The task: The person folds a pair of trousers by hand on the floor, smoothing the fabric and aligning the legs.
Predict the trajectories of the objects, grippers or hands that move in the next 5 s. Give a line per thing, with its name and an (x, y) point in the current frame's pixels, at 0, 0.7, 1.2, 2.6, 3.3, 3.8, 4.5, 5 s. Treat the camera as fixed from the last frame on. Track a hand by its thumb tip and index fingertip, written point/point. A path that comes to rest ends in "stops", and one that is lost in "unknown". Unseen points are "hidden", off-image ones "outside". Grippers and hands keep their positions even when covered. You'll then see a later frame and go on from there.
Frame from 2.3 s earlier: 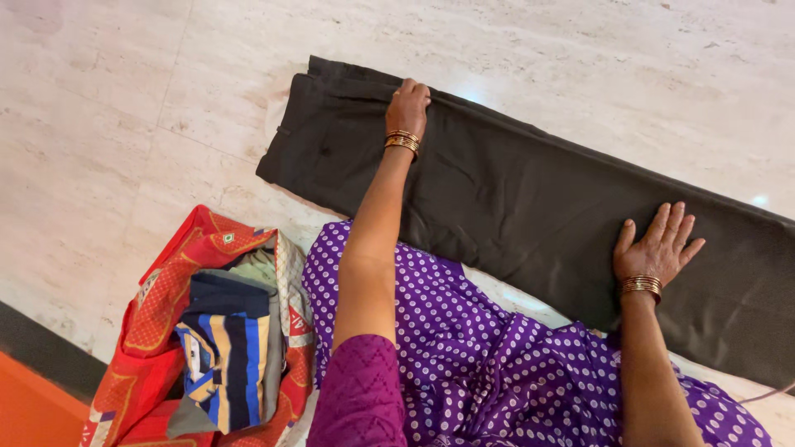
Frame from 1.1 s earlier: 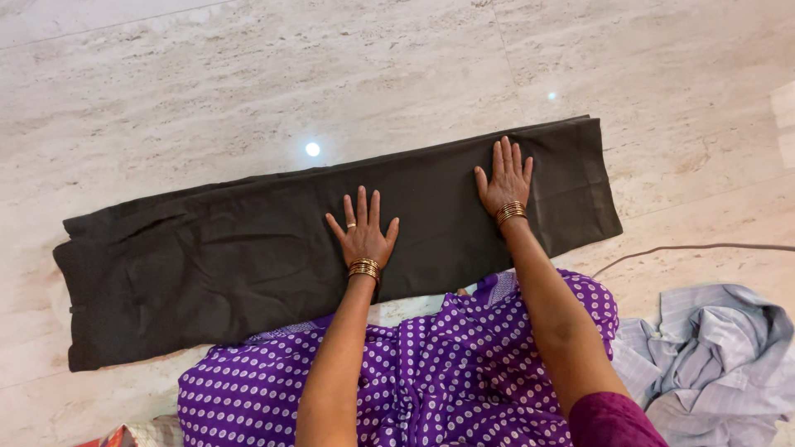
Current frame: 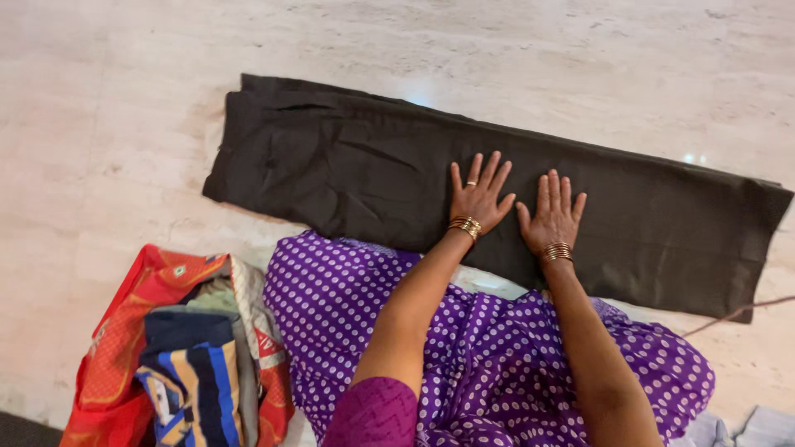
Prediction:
left hand: (513, 196)/(508, 161) (459, 167)/(445, 134) (473, 215)/(462, 181) (463, 220)/(455, 186) (410, 174)/(393, 143) (468, 186)/(451, 153) (502, 216)/(494, 181) (512, 221)/(501, 185)
right hand: (520, 204)/(548, 175) (537, 207)/(564, 180) (517, 208)/(546, 183) (512, 221)/(543, 202) (525, 230)/(557, 211) (506, 214)/(535, 191) (540, 211)/(580, 191) (558, 207)/(599, 187)

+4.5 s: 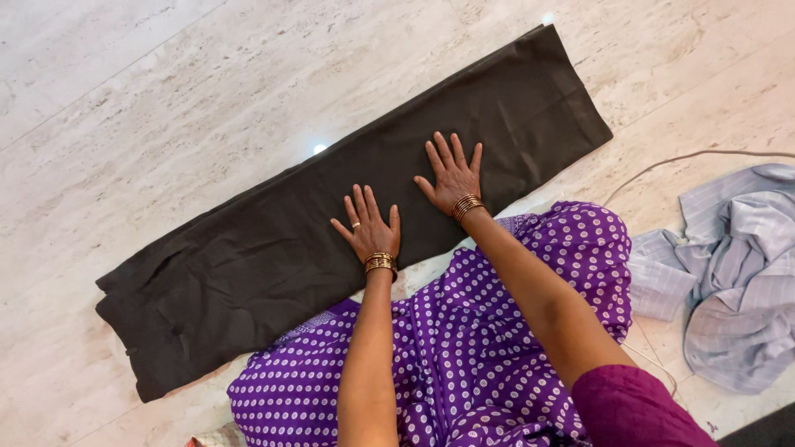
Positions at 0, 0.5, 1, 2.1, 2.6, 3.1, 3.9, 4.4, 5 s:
left hand: (394, 206)/(365, 186) (403, 204)/(372, 185) (426, 175)/(398, 155) (426, 171)/(399, 148) (390, 249)/(364, 226) (402, 232)/(376, 211) (333, 253)/(309, 239) (321, 256)/(287, 247) (284, 254)/(248, 240)
right hand: (416, 180)/(430, 142) (425, 167)/(440, 129) (422, 167)/(436, 126) (427, 160)/(433, 126) (427, 163)/(434, 128) (422, 209)/(415, 173) (420, 188)/(432, 157) (336, 247)/(337, 213) (319, 255)/(320, 218)

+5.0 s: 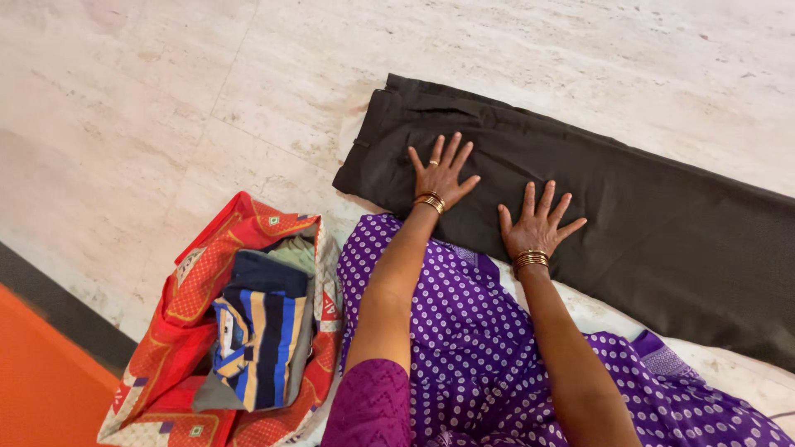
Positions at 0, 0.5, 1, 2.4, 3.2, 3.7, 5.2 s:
left hand: (476, 177)/(467, 141) (451, 138)/(440, 117) (519, 176)/(515, 143) (581, 228)/(585, 198) (595, 231)/(592, 198) (663, 262)/(657, 223) (662, 268)/(658, 225)
right hand: (502, 207)/(533, 183) (503, 208)/(530, 184) (513, 199)/(536, 173) (596, 243)/(628, 221) (671, 256)/(713, 243) (673, 259)/(715, 245) (772, 276)/outside

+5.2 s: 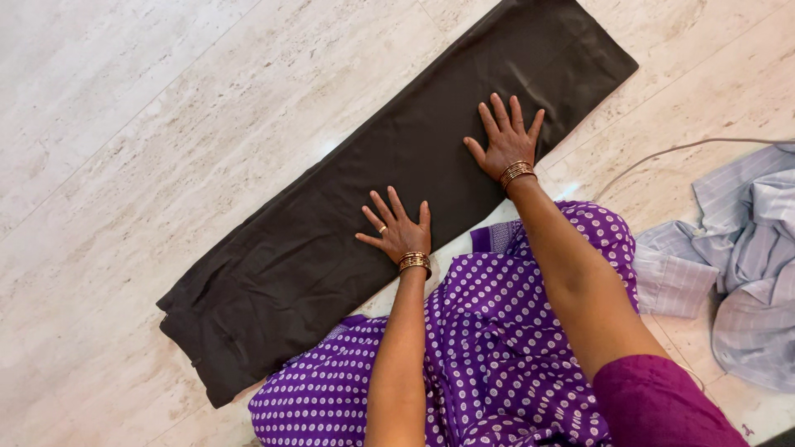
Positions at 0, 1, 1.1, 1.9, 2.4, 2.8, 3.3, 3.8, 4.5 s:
dark brown trousers: (397, 192) (397, 192) (397, 192) (375, 192) (358, 210) (359, 215) (358, 202) stops
left hand: (425, 204)/(389, 188) (472, 166)/(442, 140) (472, 165)/(443, 140) (465, 157)/(441, 137) (463, 157)/(439, 138) (465, 153)/(440, 134) (425, 104)/(410, 97) (428, 67)/(416, 73) (415, 75)/(407, 81)
right hand: (467, 140)/(484, 104) (513, 79)/(531, 43) (525, 65)/(545, 32) (525, 84)/(536, 65) (509, 131)/(502, 123) (510, 146)/(507, 133) (496, 160)/(492, 127) (499, 149)/(487, 135) (486, 156)/(475, 144)

